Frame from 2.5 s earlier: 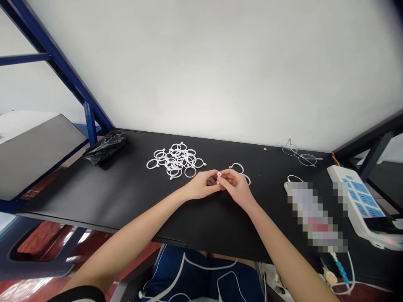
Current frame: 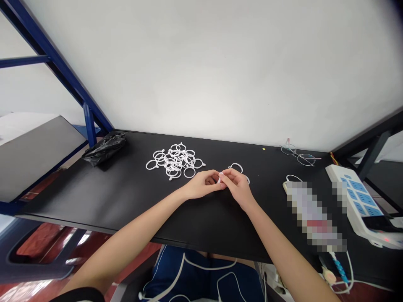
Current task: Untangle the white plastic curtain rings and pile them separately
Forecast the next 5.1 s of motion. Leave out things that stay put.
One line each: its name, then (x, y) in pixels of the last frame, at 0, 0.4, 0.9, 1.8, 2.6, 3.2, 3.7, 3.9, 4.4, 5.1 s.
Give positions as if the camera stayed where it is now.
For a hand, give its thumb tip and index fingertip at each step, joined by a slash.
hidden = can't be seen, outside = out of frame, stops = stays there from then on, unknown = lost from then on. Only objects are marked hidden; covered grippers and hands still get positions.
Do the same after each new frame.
left hand: (226, 186)/(224, 181) (226, 186)/(224, 182) (224, 187)/(222, 185) (225, 185)/(224, 179) (223, 188)/(222, 184) (222, 188)/(220, 185) (222, 188)/(220, 185) (222, 188)/(220, 185) (221, 188)/(218, 187) (221, 186)/(217, 187)
right hand: (219, 173)/(221, 178) (218, 175)/(220, 179) (217, 178)/(218, 181) (220, 174)/(221, 178) (216, 179)/(217, 181) stops

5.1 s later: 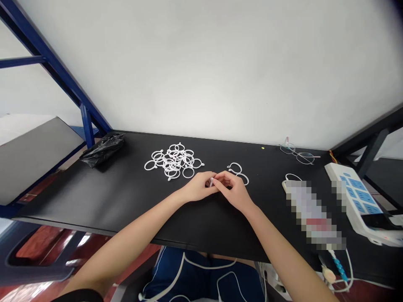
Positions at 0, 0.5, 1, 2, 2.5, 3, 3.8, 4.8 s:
left hand: (220, 186)/(216, 187) (221, 186)/(217, 187) (220, 182)/(216, 188) (220, 178)/(216, 189) (220, 180)/(218, 190) (221, 183)/(219, 189) (221, 182)/(224, 182) (222, 180)/(222, 184)
right hand: (213, 180)/(213, 182) (214, 179)/(215, 182) (216, 176)/(218, 179) (217, 176)/(217, 181) (216, 177)/(218, 181) (217, 178)/(217, 182) (220, 177)/(222, 178) (220, 175)/(221, 177)

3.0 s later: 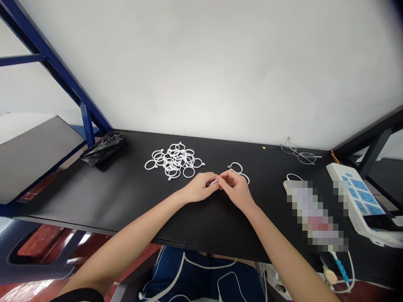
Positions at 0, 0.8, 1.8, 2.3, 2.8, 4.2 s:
left hand: (221, 182)/(219, 189) (221, 182)/(224, 182) (222, 180)/(222, 184) (217, 183)/(214, 188) stops

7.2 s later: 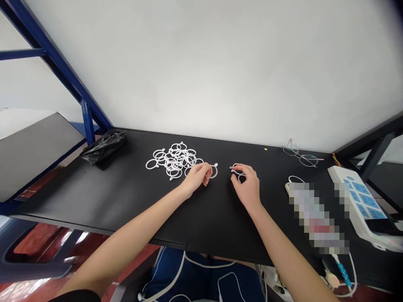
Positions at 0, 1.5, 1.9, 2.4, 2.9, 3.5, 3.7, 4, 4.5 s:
white plastic curtain ring: (212, 171) (220, 175) (208, 170) (203, 171) stops
white plastic curtain ring: (237, 169) hidden (233, 171) (229, 172) (229, 172) (230, 174) (228, 177) (225, 176) (217, 184)
white plastic curtain ring: (242, 178) (242, 178) (242, 178) hidden hidden (240, 182) (238, 188) (238, 189) hidden
left hand: (211, 165)/(210, 176) (224, 178)/(222, 171) (212, 174)/(210, 166) (208, 171)/(209, 165) (222, 185)/(221, 187) (221, 183)/(222, 177) (226, 192)/(217, 197) (228, 192)/(218, 195) (226, 185)/(218, 188)
right hand: (235, 175)/(232, 170) (226, 173)/(226, 174) (229, 175)/(228, 174) (230, 177)/(224, 177) (227, 174)/(226, 173) (227, 174)/(227, 170) (229, 171)/(231, 172) (230, 170)/(233, 174) (223, 177)/(224, 180)

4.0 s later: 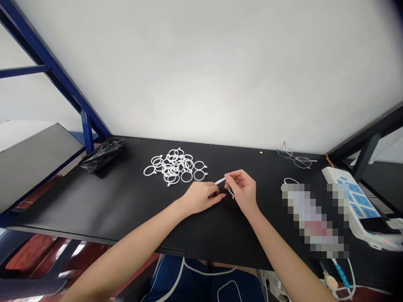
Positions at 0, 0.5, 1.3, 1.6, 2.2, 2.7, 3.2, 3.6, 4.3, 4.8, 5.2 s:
white plastic curtain ring: (220, 180) (213, 188) (213, 183) (212, 183) (202, 173) (194, 170) hidden hidden hidden (187, 175) (187, 175)
white plastic curtain ring: (231, 192) hidden hidden hidden hidden hidden (226, 179) (226, 184) (224, 188) stops
left hand: (224, 196)/(215, 199) (222, 189)/(215, 192) (212, 177)/(209, 190) (211, 176)/(209, 190) (203, 160)/(208, 172) (197, 166)/(203, 164) (193, 162)/(205, 162) (196, 160)/(207, 164) (207, 165)/(215, 174) (222, 189)/(221, 184) (221, 186)/(219, 186)
right hand: (225, 174)/(228, 177) (218, 181)/(220, 184) (218, 182)/(218, 185) (218, 182)/(219, 185) (216, 184)/(224, 193) (223, 178)/(226, 187) (222, 181)/(222, 185) (222, 183)/(220, 185) (217, 186)/(216, 188) stops

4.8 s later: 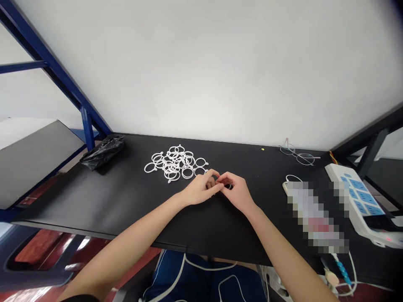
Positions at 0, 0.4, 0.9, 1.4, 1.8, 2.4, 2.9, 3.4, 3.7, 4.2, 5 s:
left hand: (223, 186)/(222, 181) (221, 183)/(220, 183) (219, 182)/(219, 177) (224, 187)/(222, 183) (222, 184)/(220, 179) (220, 189)/(219, 188) stops
right hand: (220, 185)/(218, 184) (218, 183)/(218, 184) (219, 181)/(220, 182) (219, 178)/(224, 180) (219, 178)/(225, 180) (215, 183)/(219, 184) stops

